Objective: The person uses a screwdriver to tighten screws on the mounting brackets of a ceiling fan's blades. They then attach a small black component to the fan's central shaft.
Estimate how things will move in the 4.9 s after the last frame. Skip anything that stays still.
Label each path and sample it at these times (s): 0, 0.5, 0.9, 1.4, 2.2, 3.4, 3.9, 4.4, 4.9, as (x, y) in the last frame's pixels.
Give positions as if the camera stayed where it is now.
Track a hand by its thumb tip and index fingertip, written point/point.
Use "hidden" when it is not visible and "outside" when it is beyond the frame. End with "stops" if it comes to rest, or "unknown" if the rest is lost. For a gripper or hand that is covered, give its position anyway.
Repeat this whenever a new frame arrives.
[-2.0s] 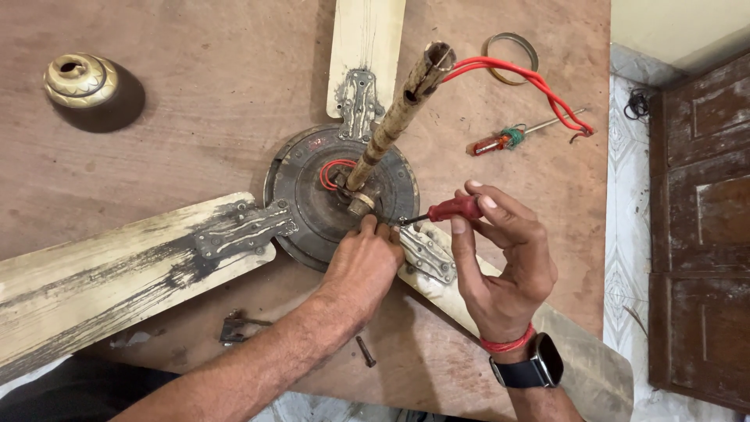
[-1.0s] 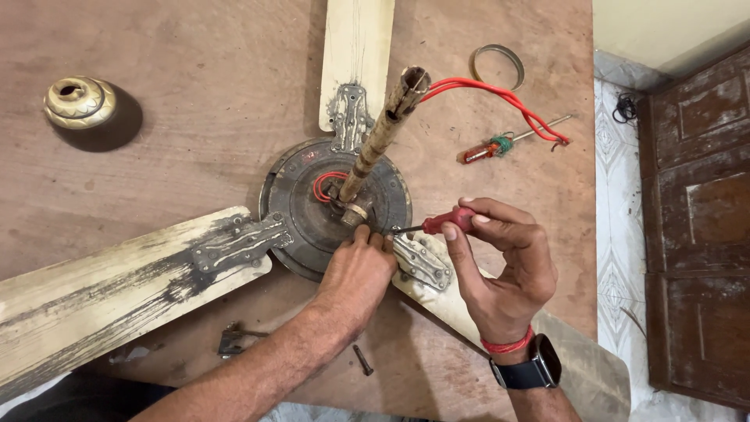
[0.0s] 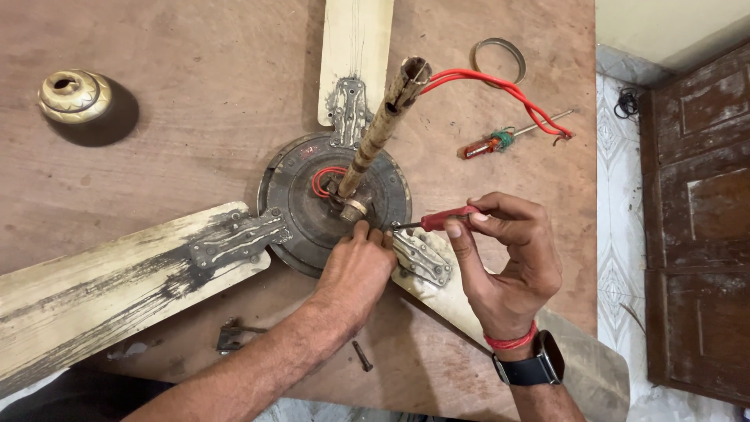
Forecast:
right hand: (456, 222)/(482, 222) (452, 223)/(482, 210) (449, 224)/(481, 208) (456, 219)/(485, 205) (457, 219)/(479, 206) (456, 222)/(478, 204) (458, 221)/(484, 202) stops

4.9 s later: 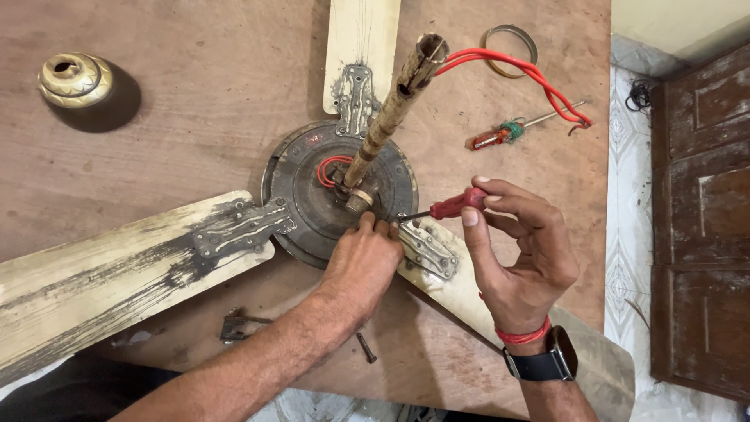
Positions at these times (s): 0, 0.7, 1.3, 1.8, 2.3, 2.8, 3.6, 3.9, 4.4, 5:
red-handled screwdriver: (446, 209) (445, 208) (444, 209) (442, 209) (444, 208) (445, 211) (444, 211) (446, 214) (446, 212) (448, 224)
right hand: (471, 211)/(497, 199) (469, 213)/(492, 199) (466, 214)/(489, 198) (464, 217)/(490, 199) (468, 213)/(494, 199) (467, 214)/(493, 202) (466, 216)/(491, 205) (458, 219)/(490, 206) (459, 217)/(487, 204) (458, 226)/(485, 203)

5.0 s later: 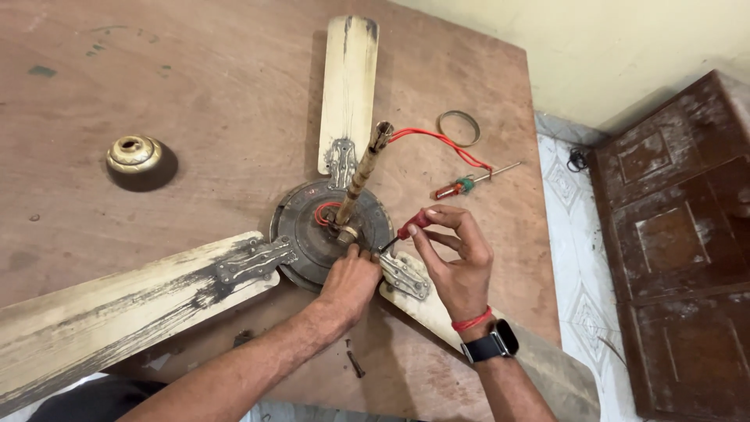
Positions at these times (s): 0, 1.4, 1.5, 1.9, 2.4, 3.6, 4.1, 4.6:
left hand: (354, 291)/(368, 270) (355, 292)/(367, 272) (356, 292)/(368, 271) (365, 288)/(372, 272) (370, 286)/(373, 276) (374, 288)/(378, 284) (369, 285)/(371, 271) (367, 283)/(371, 270)
right hand: (414, 231)/(429, 213) (418, 232)/(436, 211) (424, 230)/(437, 208) (416, 230)/(417, 222) (430, 233)/(417, 220) (415, 233)/(444, 229) (420, 239)/(430, 224) (414, 237)/(431, 228)

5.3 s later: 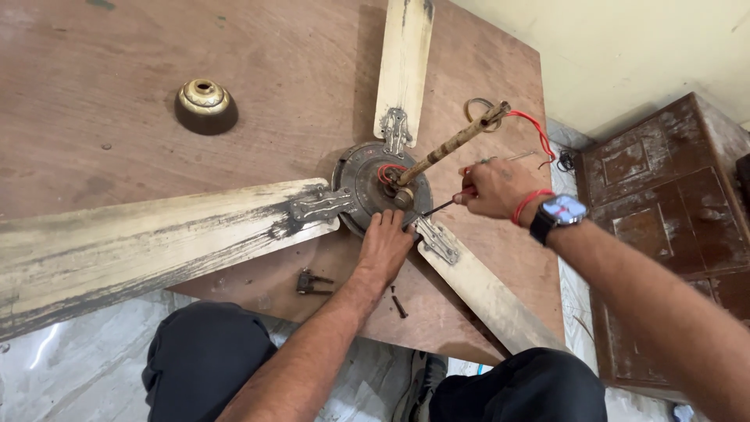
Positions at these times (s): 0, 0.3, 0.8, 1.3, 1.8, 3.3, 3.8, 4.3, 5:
red-handled screwdriver: (461, 197) (480, 208) (474, 203) (464, 214) (465, 210) (463, 209) (463, 210) (467, 207) (469, 199)
left hand: (401, 241)/(405, 230) (395, 244)/(407, 222) (381, 245)/(403, 219) (382, 247)/(400, 223) (377, 252)/(398, 226) (373, 261)/(397, 228) (371, 263)/(398, 227) (377, 252)/(399, 225) (353, 260)/(353, 248)
right hand: (462, 196)/(472, 190) (481, 210)/(481, 206) (434, 249)/(459, 211) (438, 279)/(452, 220) (440, 277)/(449, 218) (436, 278)/(450, 217) (434, 279)/(449, 220) (431, 276)/(451, 214) (465, 218)/(467, 193)

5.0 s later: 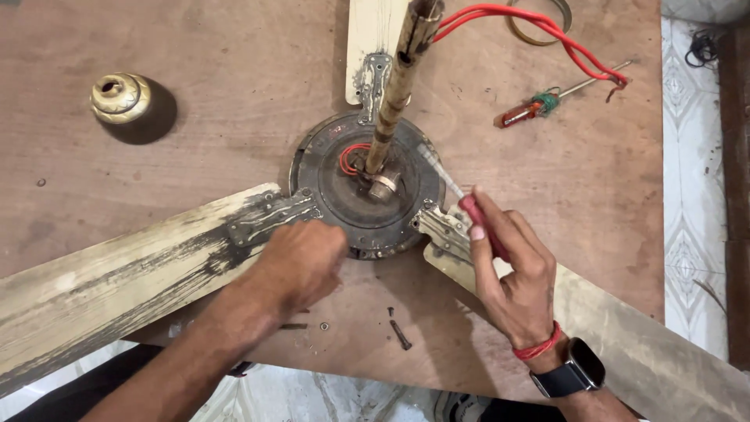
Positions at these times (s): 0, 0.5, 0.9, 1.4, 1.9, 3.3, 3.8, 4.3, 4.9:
red-handled screwdriver: (471, 206) (427, 258) (449, 276) (421, 309) (404, 313) (435, 344) stops
black shackle clamp: (273, 316) (273, 316) (278, 317) (285, 318) (291, 320) outside outside outside outside
dark metal bolt: (401, 335) (401, 335) (401, 335) (401, 335) (401, 335) (421, 273) (415, 270) (423, 228) (449, 116)
left hand: (334, 280)/(334, 264) (290, 252)/(301, 242) (295, 300)/(301, 291) (293, 310)/(301, 286) (299, 322)/(291, 292) (327, 33)/(319, 13) outside (467, 50)/(442, 22) (442, 34)/(395, 1)
right hand: (477, 227)/(478, 188) (431, 272)/(436, 247) (436, 282)/(449, 265) (409, 323)/(424, 303) (402, 329)/(413, 302) (399, 290)/(403, 268) (392, 288)/(397, 268) (416, 246)/(422, 226) (455, 158)/(458, 118)

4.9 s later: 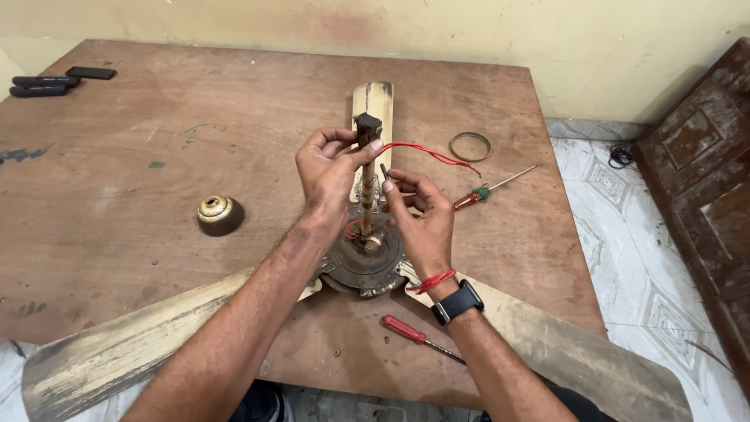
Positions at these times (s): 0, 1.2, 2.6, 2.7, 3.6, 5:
black shackle clamp: (368, 128) (374, 133) (383, 143) (383, 144) (390, 147) (381, 147)
dark metal bolt: (386, 175) (384, 164) (391, 158) (391, 158) hidden hidden
left hand: (373, 143)/(355, 136) (379, 152)/(365, 131) (367, 165)/(364, 132) (366, 167)/(365, 136) (371, 170)/(369, 148) (350, 243)/(347, 232)
right hand: (387, 187)/(389, 174) (389, 172)/(385, 154) (405, 162)/(402, 156) (405, 161)/(402, 156) (377, 173)/(390, 161) (374, 174)/(389, 162)

